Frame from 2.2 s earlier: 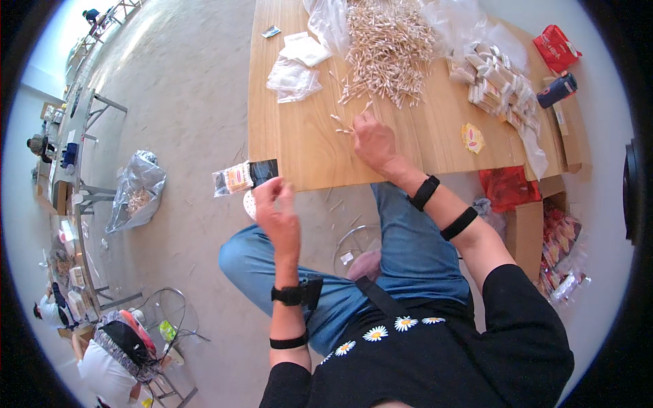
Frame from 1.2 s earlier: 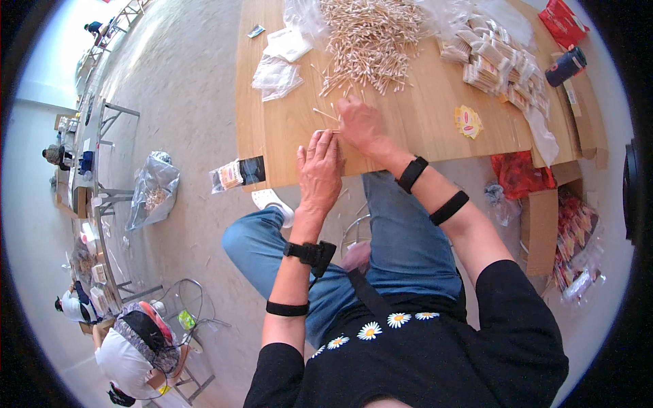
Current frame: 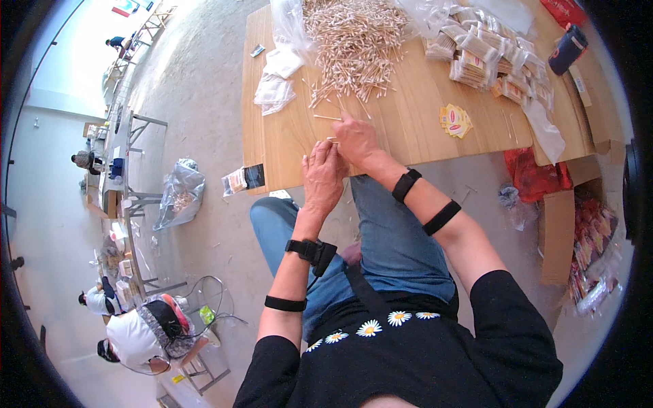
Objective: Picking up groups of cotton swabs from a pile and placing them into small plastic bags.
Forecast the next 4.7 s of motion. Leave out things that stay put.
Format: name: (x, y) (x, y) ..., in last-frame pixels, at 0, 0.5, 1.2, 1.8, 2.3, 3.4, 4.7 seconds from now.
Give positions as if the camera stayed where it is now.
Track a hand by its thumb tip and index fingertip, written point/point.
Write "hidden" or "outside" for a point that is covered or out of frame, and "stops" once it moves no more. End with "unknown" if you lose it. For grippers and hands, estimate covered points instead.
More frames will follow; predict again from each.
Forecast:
left hand: (341, 170)/(336, 146) (339, 173)/(324, 146) (356, 176)/(338, 144) (351, 189)/(326, 145) (356, 193)/(336, 147) (355, 193)/(330, 147) (364, 186)/(336, 135)
right hand: (342, 137)/(340, 133) (338, 144)/(337, 140) (344, 149)/(344, 147) (364, 128)/(361, 126) (348, 124)/(350, 117) (340, 142)/(339, 136) (357, 131)/(358, 128)

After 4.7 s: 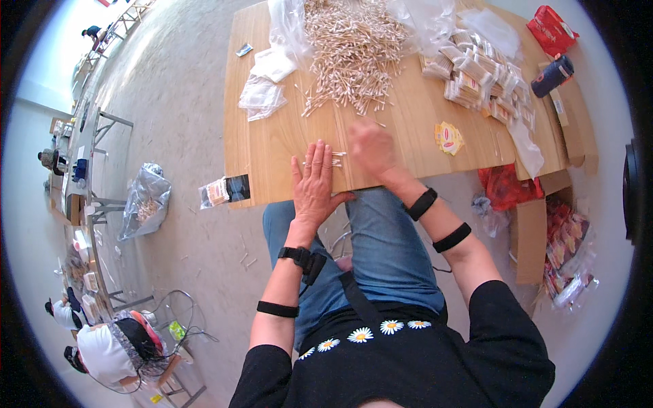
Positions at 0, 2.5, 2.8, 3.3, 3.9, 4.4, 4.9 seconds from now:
right hand: (348, 143)/(349, 140) (345, 133)/(343, 131) (353, 131)/(351, 127) (350, 138)/(351, 136) (324, 123)/(321, 119) (327, 126)/(324, 120) (348, 138)/(346, 133)

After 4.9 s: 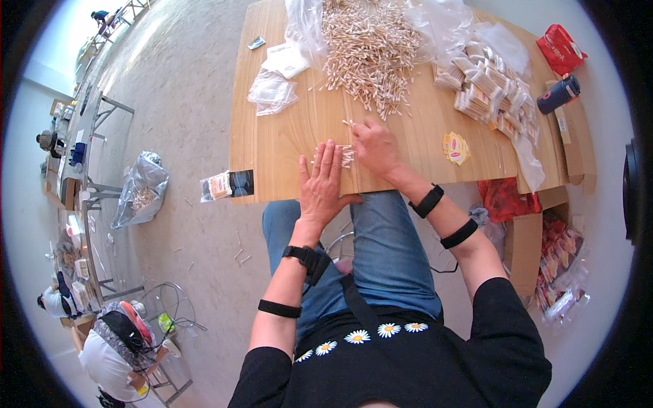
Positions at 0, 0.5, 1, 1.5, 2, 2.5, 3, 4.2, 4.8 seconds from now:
bunch of cotton swabs: (343, 160) (344, 158) (345, 156) (348, 156) (340, 160) (321, 159) (315, 162) (326, 161) (308, 162)
right hand: (357, 140)/(356, 135) (369, 128)/(371, 124) (375, 133)/(376, 131) (366, 118)/(369, 113) (347, 198)/(342, 148) (337, 199)/(333, 152) (327, 196)/(321, 151) (335, 190)/(339, 145) (319, 188)/(317, 150)

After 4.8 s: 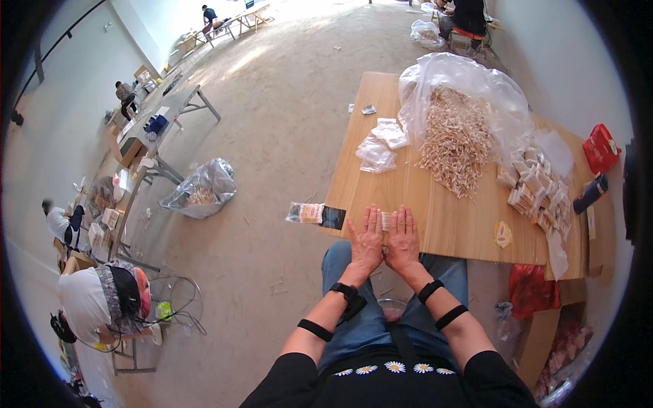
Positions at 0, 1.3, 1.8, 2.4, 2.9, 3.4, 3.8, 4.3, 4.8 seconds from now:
bunch of cotton swabs: (386, 221) (387, 225) (392, 226) (341, 221) (324, 215) (334, 217) (325, 216) (322, 216) (317, 215)
left hand: (379, 243)/(377, 209) (371, 252)/(370, 215) (361, 250)/(345, 230) (304, 202)/(310, 207) (304, 205)/(310, 208) (303, 204)/(308, 208) (305, 205)/(309, 208) (302, 205)/(307, 208) (297, 204)/(302, 208)
right hand: (386, 246)/(396, 213) (389, 254)/(399, 214) (389, 258)/(402, 215) (333, 251)/(352, 208) (323, 233)/(335, 203) (327, 247)/(346, 209) (325, 245)/(334, 207) (324, 245)/(334, 204) (319, 244)/(334, 205)

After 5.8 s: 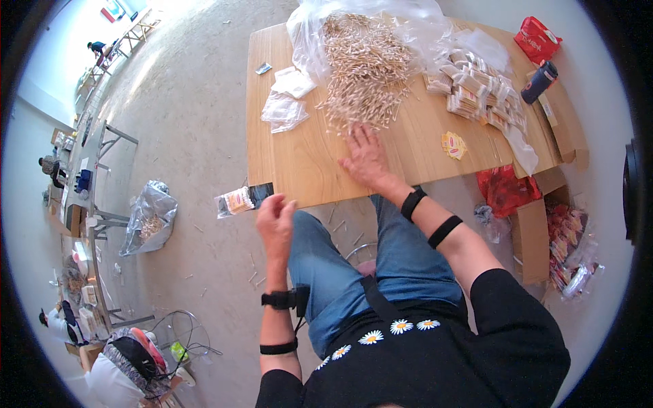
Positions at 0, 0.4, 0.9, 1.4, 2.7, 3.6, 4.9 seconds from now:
left hand: (291, 204)/(283, 198) (361, 179)/(346, 150) (353, 201)/(335, 166) (355, 212)/(342, 174) (361, 212)/(344, 169) (364, 213)/(343, 165) (363, 206)/(345, 160)
right hand: (342, 160)/(350, 132) (373, 137)/(379, 116) (345, 164)/(343, 159) (361, 140)/(358, 136) (359, 146)/(360, 143) (375, 145)/(374, 142) (348, 161)/(349, 159)

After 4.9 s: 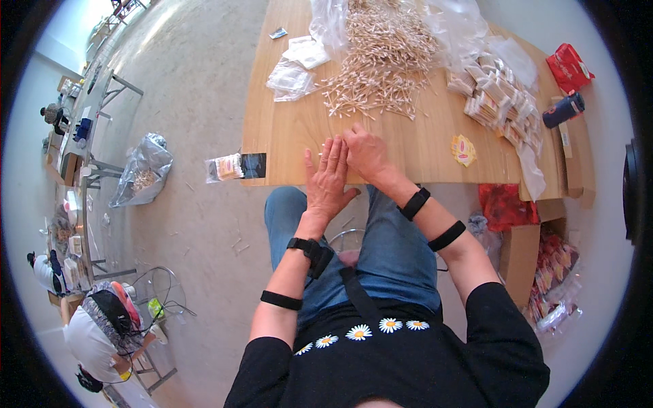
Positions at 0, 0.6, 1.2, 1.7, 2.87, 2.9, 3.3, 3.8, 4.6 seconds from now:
right hand: (349, 143)/(350, 141) (362, 102)/(364, 99) (360, 119)/(360, 117) (363, 118)/(362, 118) (370, 121)/(371, 119) (371, 122)/(370, 119) (352, 129)/(354, 128) (356, 134)/(353, 132) (358, 133)/(357, 131)

